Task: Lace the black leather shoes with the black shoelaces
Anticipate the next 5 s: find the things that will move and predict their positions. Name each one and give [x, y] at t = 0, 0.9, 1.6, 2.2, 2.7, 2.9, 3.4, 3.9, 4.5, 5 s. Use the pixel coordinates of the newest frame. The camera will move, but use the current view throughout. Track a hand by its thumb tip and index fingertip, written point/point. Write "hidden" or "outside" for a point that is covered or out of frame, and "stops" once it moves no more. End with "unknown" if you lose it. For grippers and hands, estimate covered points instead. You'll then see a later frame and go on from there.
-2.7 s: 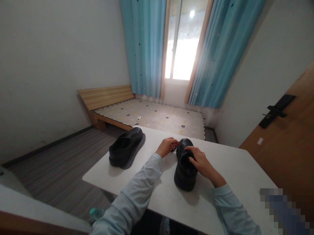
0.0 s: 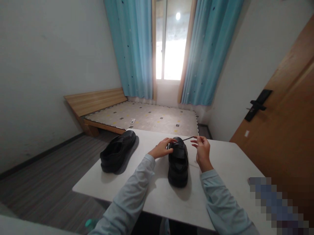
black shoelace: [181, 140] [160, 147] [161, 148] [163, 147] [163, 147] [159, 147] [164, 147] [163, 148] [163, 150] [166, 152]
left hand: [172, 150]/[177, 142] [180, 146]/[183, 145] [185, 147]/[184, 147] [185, 144]/[185, 146] [185, 144]/[187, 141] [184, 143]/[186, 142] [157, 143]/[159, 143] [156, 144]/[157, 145] [159, 154]/[159, 152] [164, 159]/[161, 155]
right hand: [197, 136]/[196, 138] [183, 143]/[185, 141] [191, 147]/[191, 144] [189, 147]/[188, 145] [186, 147]/[189, 148] [186, 147]/[189, 148] [188, 145]/[191, 147] [193, 141]/[194, 143] stops

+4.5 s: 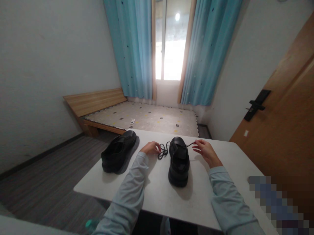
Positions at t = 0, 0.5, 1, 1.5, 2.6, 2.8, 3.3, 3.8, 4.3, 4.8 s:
black shoelace: [164, 150] [167, 152] [168, 148] [167, 144] [185, 147] [186, 148] [179, 146] stops
left hand: [160, 153]/[160, 152] [165, 159]/[162, 154] [169, 158]/[166, 155] [161, 148]/[161, 148] [162, 131]/[162, 132] [169, 136]/[168, 134] [179, 147]/[176, 146] [180, 148]/[179, 148] [181, 147]/[179, 148] [176, 140]/[173, 142]
right hand: [194, 141]/[195, 143] [194, 140]/[195, 143] [194, 140]/[195, 143] [196, 140]/[197, 141] [235, 134]/[233, 138] [220, 132]/[219, 135] [183, 141]/[183, 143] [181, 142]/[181, 145] [184, 139]/[183, 141] [185, 146]/[188, 151]

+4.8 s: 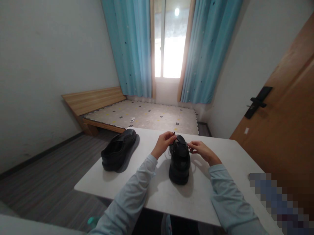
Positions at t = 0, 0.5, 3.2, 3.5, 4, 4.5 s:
black shoelace: [180, 142] [184, 140] [184, 113] [188, 113] [192, 109] [176, 117]
left hand: [177, 137]/[174, 139] [173, 133]/[171, 136] [181, 83]/[180, 87] [187, 80]/[184, 86] [195, 76]/[192, 81] [176, 86]/[175, 90]
right hand: [187, 143]/[189, 148] [198, 135]/[199, 138] unknown

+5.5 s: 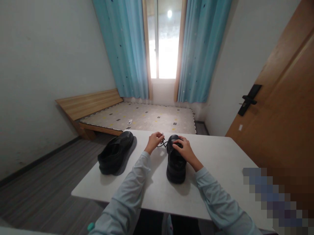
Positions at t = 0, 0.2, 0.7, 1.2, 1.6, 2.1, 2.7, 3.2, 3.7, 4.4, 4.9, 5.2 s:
black shoelace: [163, 143] [165, 143] [163, 144] [163, 147] [164, 149] [164, 149] [164, 149] [164, 146] [164, 147] [164, 148] [164, 141] [164, 141]
left hand: [164, 137]/[163, 138] [165, 140]/[164, 140] [164, 135]/[163, 135] [166, 143]/[167, 142] [168, 144]/[169, 144] [169, 144]/[169, 143] [169, 144]/[170, 143] [163, 140]/[163, 143] [162, 146]/[164, 144] [164, 148]/[165, 146] [159, 138]/[161, 137] [160, 139]/[161, 137]
right hand: [174, 145]/[173, 144] [174, 145]/[172, 143] [174, 145]/[172, 143] [174, 145]/[172, 142] [174, 143]/[172, 142] [175, 146]/[172, 142] [174, 145]/[173, 144] [176, 144]/[175, 145] [179, 142]/[178, 142] [180, 141]/[179, 142] [180, 140]/[179, 141] [182, 139]/[181, 140]

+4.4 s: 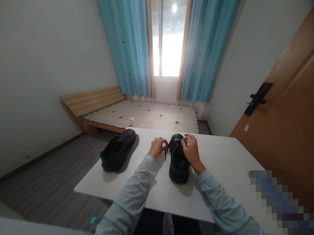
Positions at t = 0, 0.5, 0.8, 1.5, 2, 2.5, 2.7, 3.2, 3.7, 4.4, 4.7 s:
black shoelace: [167, 148] [167, 140] [167, 140] [175, 140] [179, 139] [183, 140] [183, 140] [183, 140] [184, 141] [186, 141] [186, 140]
left hand: [167, 147]/[168, 145] [162, 137]/[164, 136] [163, 137]/[164, 136] [171, 139]/[172, 138] [172, 139]/[174, 137] [173, 140]/[172, 141] [173, 140]/[172, 141] [172, 139]/[172, 140] [173, 140]/[173, 139] [181, 148]/[185, 140] [180, 148]/[184, 144]
right hand: [184, 140]/[183, 141] [185, 139]/[184, 140] [186, 138]/[185, 139] [195, 132]/[196, 133] [212, 127]/[214, 129] [218, 126]/[220, 128] [216, 127]/[218, 128] [220, 126]/[222, 127] [227, 127]/[231, 128] [196, 134]/[200, 136] [189, 139]/[189, 139]

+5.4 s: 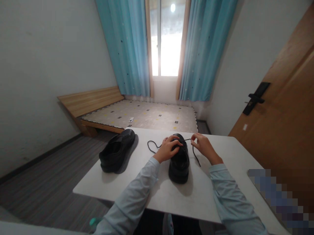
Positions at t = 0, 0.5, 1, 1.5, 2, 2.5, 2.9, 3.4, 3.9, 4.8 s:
black shoelace: [187, 140] [188, 138] [188, 138] [187, 140] [187, 139] [187, 138] [187, 139] [186, 139] [179, 141] [166, 141]
left hand: [178, 148]/[183, 146] [178, 148]/[182, 146] [178, 148]/[182, 146] [178, 148]/[182, 146] [178, 148]/[182, 146] [180, 149]/[182, 144] [181, 150]/[182, 146] [181, 149]/[182, 146] [172, 135]/[173, 137] [155, 127]/[156, 130]
right hand: [192, 141]/[192, 142] [201, 136]/[199, 132] [197, 138]/[197, 135] [185, 143]/[186, 144] [190, 144]/[190, 145] [186, 145]/[186, 147] [185, 145]/[185, 146] [181, 150]/[185, 145] [183, 149]/[184, 138] [185, 149]/[183, 141]

